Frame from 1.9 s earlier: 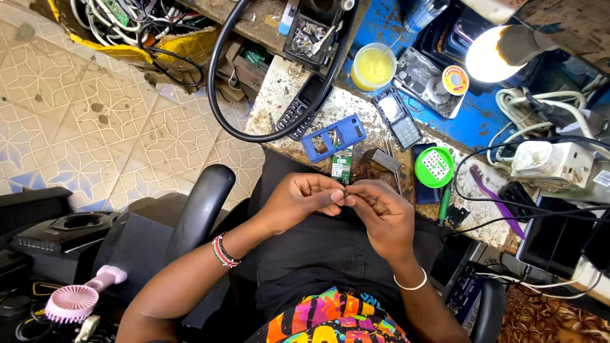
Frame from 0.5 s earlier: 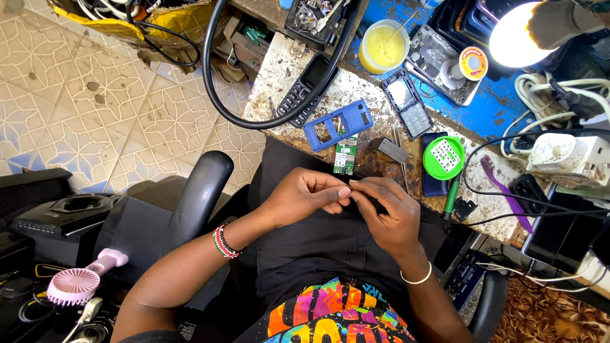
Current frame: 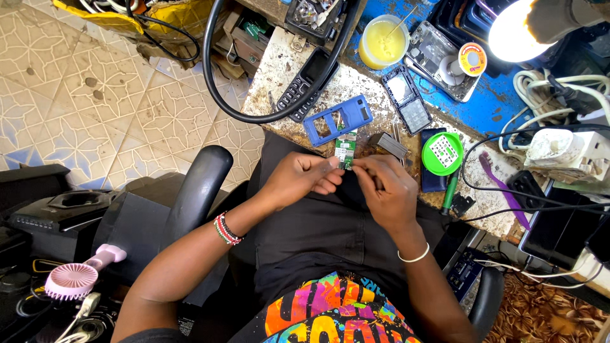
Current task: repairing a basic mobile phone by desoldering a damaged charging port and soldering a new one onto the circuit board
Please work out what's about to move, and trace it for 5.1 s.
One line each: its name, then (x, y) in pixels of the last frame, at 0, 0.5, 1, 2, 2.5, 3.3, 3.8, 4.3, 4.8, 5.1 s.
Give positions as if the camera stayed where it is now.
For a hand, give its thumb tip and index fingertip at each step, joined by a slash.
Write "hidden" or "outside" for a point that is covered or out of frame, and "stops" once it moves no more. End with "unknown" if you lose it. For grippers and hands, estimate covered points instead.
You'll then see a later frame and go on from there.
tiny metal charging port: (350, 167) (348, 166) (348, 166) (348, 165) (350, 171) (357, 209) (357, 206) (357, 200) (349, 179) (350, 181)
left hand: (337, 160)/(341, 175) (338, 160)/(343, 170) (338, 161)/(343, 172) (336, 162)/(343, 172) (347, 165)/(348, 179) (353, 210)/(356, 208) (350, 206)/(355, 203) (351, 199)/(355, 194) (345, 186)/(345, 175) (339, 171)/(346, 163)
right hand: (358, 164)/(356, 157) (356, 164)/(350, 154) (353, 164)/(352, 156) (352, 166)/(352, 159) (379, 171)/(378, 165) (362, 212)/(360, 208) (359, 216)/(358, 202) (369, 206)/(365, 198) (378, 185)/(378, 175) (367, 178)/(369, 168)

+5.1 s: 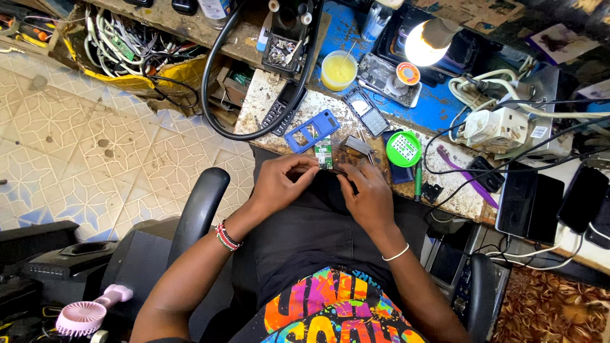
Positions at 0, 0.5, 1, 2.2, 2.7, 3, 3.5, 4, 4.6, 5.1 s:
grey metal transformer block: (356, 146) (356, 146) (355, 136) (349, 130) stops
tiny metal charging port: (325, 175) (326, 176) (327, 176) (329, 180) (329, 182) (330, 182) (329, 181) (333, 187) (341, 156) (341, 153)
left hand: (314, 167)/(319, 160) (325, 179)/(325, 171) (325, 178)/(327, 170) (325, 179)/(328, 174) (324, 180)/(328, 179) (326, 183)/(327, 179) (326, 182)/(329, 179) (330, 189)/(332, 185) (326, 167)/(325, 154) (325, 167)/(323, 155)
right hand: (340, 174)/(342, 166) (363, 164)/(365, 153) (354, 145)/(367, 130) (350, 206)/(348, 199) (376, 164)/(385, 162) (376, 163)/(380, 161) (359, 171)/(361, 161) (340, 187)/(335, 180) (345, 152)/(342, 147) (348, 150)/(344, 146)

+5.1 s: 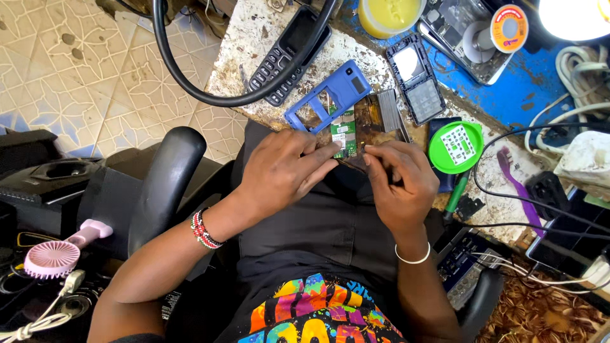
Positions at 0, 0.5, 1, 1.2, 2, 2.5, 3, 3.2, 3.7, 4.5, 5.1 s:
left hand: (336, 163)/(336, 146) (338, 152)/(338, 142) (344, 145)/(346, 138) (345, 144)/(346, 136) (340, 142)/(344, 140) (334, 142)/(341, 146) stops
right hand: (375, 148)/(371, 142) (365, 144)/(360, 135) (361, 150)/(363, 144) stops

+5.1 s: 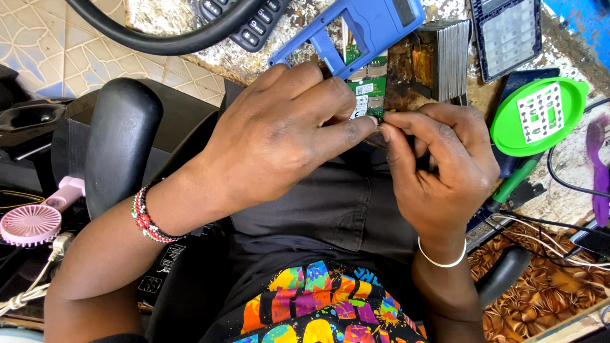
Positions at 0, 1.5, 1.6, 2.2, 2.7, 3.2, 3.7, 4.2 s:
tiny metal charging port: (380, 122) hidden hidden hidden (384, 127) (391, 125) (410, 133) (442, 181)
left hand: (346, 114)/(363, 118) (349, 120)/(359, 121) (350, 119)/(358, 120) (354, 123)/(363, 120) (352, 112)/(358, 116) (344, 110)/(339, 120) (363, 121)/(350, 115) (361, 126)/(357, 117)
right hand: (391, 117)/(395, 111) (389, 115)/(391, 113) (389, 116)/(391, 111) (401, 123)/(400, 116) (395, 125)/(395, 119) (406, 120)/(408, 117) (425, 131)/(425, 129) (443, 188)/(433, 183)

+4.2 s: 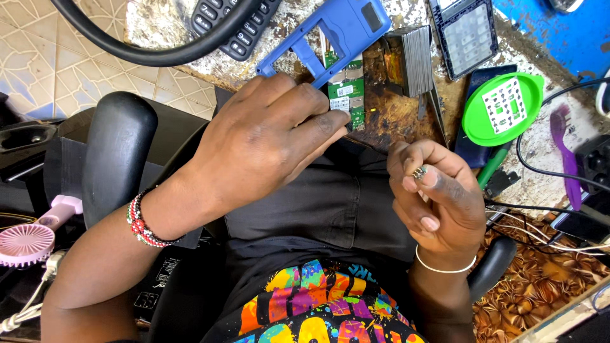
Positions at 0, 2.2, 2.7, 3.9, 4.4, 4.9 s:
green circuit board: (347, 91) (351, 103) (346, 85) stops
soldering iron with clear handle: hidden (538, 245) (483, 171) (476, 163) (474, 166) (474, 168)
tiny metal charging port: (419, 172) (396, 118) stops
left hand: (342, 125)/(338, 117) (343, 148)/(344, 130) (336, 123)/(334, 113) (332, 118)/(332, 109) stops
right hand: (419, 177)/(410, 174) (548, 266)/(553, 247) (536, 177)/(519, 178) (524, 169)/(513, 175) (520, 174)/(516, 176) (520, 177)/(514, 179)

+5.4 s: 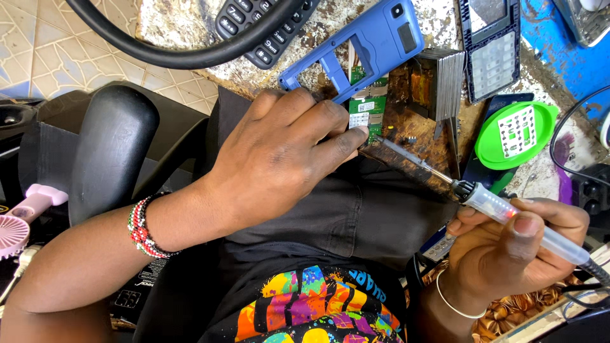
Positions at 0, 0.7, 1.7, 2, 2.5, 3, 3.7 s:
right hand: (525, 214)/(520, 212) (526, 217)/(520, 214) (529, 221)/(523, 217) (526, 219)/(522, 216) (527, 219)/(523, 217) (526, 221)/(521, 217) (533, 226)/(525, 222)

